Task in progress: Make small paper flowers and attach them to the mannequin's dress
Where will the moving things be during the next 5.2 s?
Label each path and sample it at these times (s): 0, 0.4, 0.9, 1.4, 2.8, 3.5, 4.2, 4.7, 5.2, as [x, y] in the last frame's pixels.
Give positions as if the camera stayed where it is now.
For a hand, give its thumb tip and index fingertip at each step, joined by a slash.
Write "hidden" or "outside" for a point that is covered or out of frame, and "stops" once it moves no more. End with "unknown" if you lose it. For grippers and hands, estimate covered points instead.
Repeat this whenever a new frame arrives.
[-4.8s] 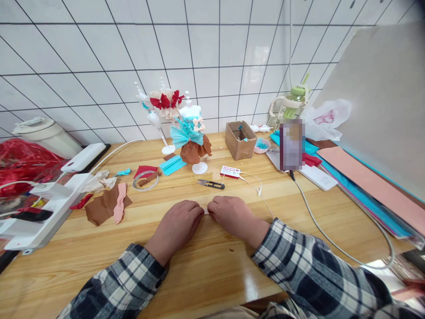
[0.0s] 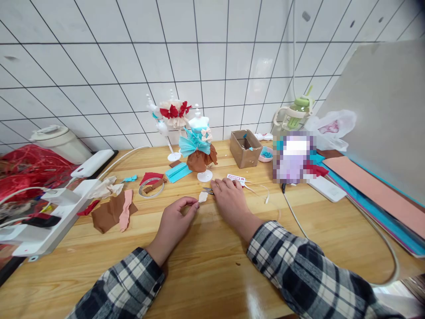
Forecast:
cream crepe paper sheet: [202, 198] [206, 204] [209, 202] [190, 194] [192, 194] [197, 197] stops
black thread snips: [209, 191] [209, 191] [209, 191] [211, 194] [204, 210] [203, 210] [205, 212] [206, 211] [204, 209]
left hand: [199, 204]/[198, 205] [200, 210]/[201, 209] [202, 208]/[204, 208] [189, 199]/[188, 199] [191, 203]/[190, 204] [198, 206]/[195, 206] stops
right hand: [218, 194]/[212, 184] [197, 216]/[196, 202] [204, 204]/[202, 204] [219, 198]/[216, 195] [204, 212]/[198, 207] [202, 213]/[194, 209] [201, 216]/[196, 207] stops

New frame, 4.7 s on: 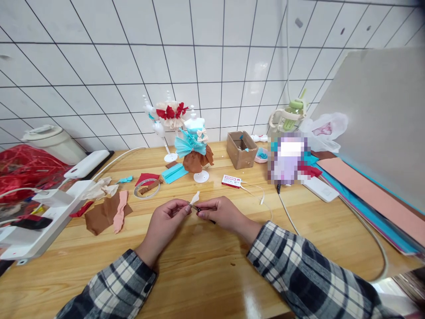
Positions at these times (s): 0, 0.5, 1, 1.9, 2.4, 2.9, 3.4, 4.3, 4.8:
cream crepe paper sheet: [194, 200] [195, 200] [195, 201] [195, 200] [190, 208] [199, 217] [201, 224] [204, 226] [205, 228]
small cream paper piece: hidden hidden hidden hidden [222, 163] [222, 163] [218, 161] [206, 186] [195, 208]
black thread snips: [201, 211] [199, 209] [200, 210] [201, 210] [201, 207] [213, 202] [229, 189] stops
left hand: [192, 208]/[191, 208] [193, 208]/[191, 209] [193, 209]/[191, 209] [193, 208]/[191, 209] [195, 208]/[194, 209] [200, 218]/[202, 218] [202, 226]/[206, 222] [203, 231]/[206, 221] [204, 235]/[208, 225]
right hand: [197, 216]/[193, 206] [198, 216]/[194, 207] [199, 216]/[194, 208] [199, 216]/[194, 209] [202, 208]/[198, 210] [213, 197]/[215, 191] [227, 164]/[223, 158] [224, 170]/[224, 170] [204, 209]/[198, 205]

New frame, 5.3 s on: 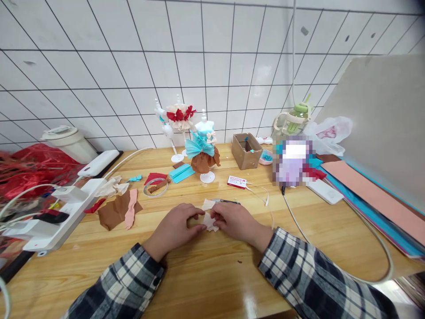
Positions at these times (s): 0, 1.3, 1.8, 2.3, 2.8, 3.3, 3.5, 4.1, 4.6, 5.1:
cream crepe paper sheet: [210, 222] [210, 225] [206, 225] [211, 225] [208, 224] [209, 218] [207, 215] [206, 214] [208, 211] [208, 211]
small cream paper piece: [208, 205] [213, 193] [209, 198] [212, 197] [210, 201] [205, 197] stops
left hand: [204, 226]/[205, 215] [208, 228]/[206, 228] [209, 235]/[204, 225] [210, 231]/[210, 223] [205, 227]/[208, 214] [210, 228]/[211, 212] [208, 228]/[207, 213] [200, 223]/[200, 228] [207, 224]/[209, 229] [206, 223]/[209, 227]
right hand: [217, 222]/[213, 219] [219, 207]/[211, 198] [225, 203]/[220, 200] [219, 212]/[209, 204] [213, 215]/[212, 214] [212, 216]/[208, 213] [212, 225]/[211, 227] [215, 223]/[211, 220] [217, 223]/[209, 221] [213, 221]/[213, 222]

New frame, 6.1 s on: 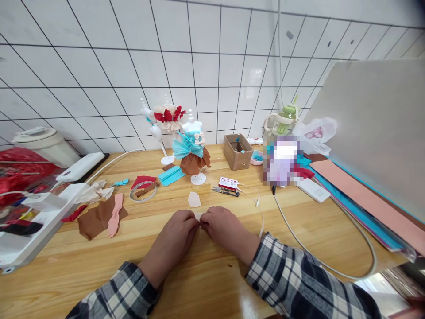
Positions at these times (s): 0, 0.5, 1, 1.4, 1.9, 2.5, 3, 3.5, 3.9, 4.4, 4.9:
small cream paper piece: [194, 199] [194, 199] [194, 199] [194, 199] [194, 199] [194, 199] [193, 201] [196, 211] [198, 212] [199, 212] [196, 213]
right hand: [205, 224]/[204, 227] [204, 223]/[205, 227] [204, 225]/[204, 226] [205, 224]/[204, 224] [205, 224]/[205, 223] [204, 223]/[205, 226] [200, 210]/[197, 209] [202, 223]/[199, 224] stops

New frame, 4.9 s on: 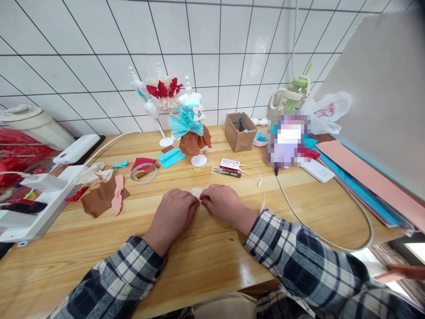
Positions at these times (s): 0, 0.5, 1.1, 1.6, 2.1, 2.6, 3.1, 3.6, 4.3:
cream crepe paper sheet: [200, 201] [200, 200] [202, 199] [202, 200] [202, 199] [201, 200] [199, 202] [197, 199] [217, 185]
left hand: [198, 202]/[197, 206] [197, 202]/[199, 204] [197, 203]/[200, 204] [197, 202]/[200, 204] [196, 201]/[200, 204] [197, 201]/[201, 201] [196, 203]/[197, 206] [191, 202]/[192, 204] [212, 187]/[214, 187]
right hand: [204, 201]/[201, 201] [204, 200]/[202, 201] [204, 199]/[202, 200] [204, 201]/[202, 200] [204, 201]/[201, 199] [204, 199]/[204, 202] [202, 200]/[204, 203] [235, 167]/[239, 172] [237, 171]/[241, 170]

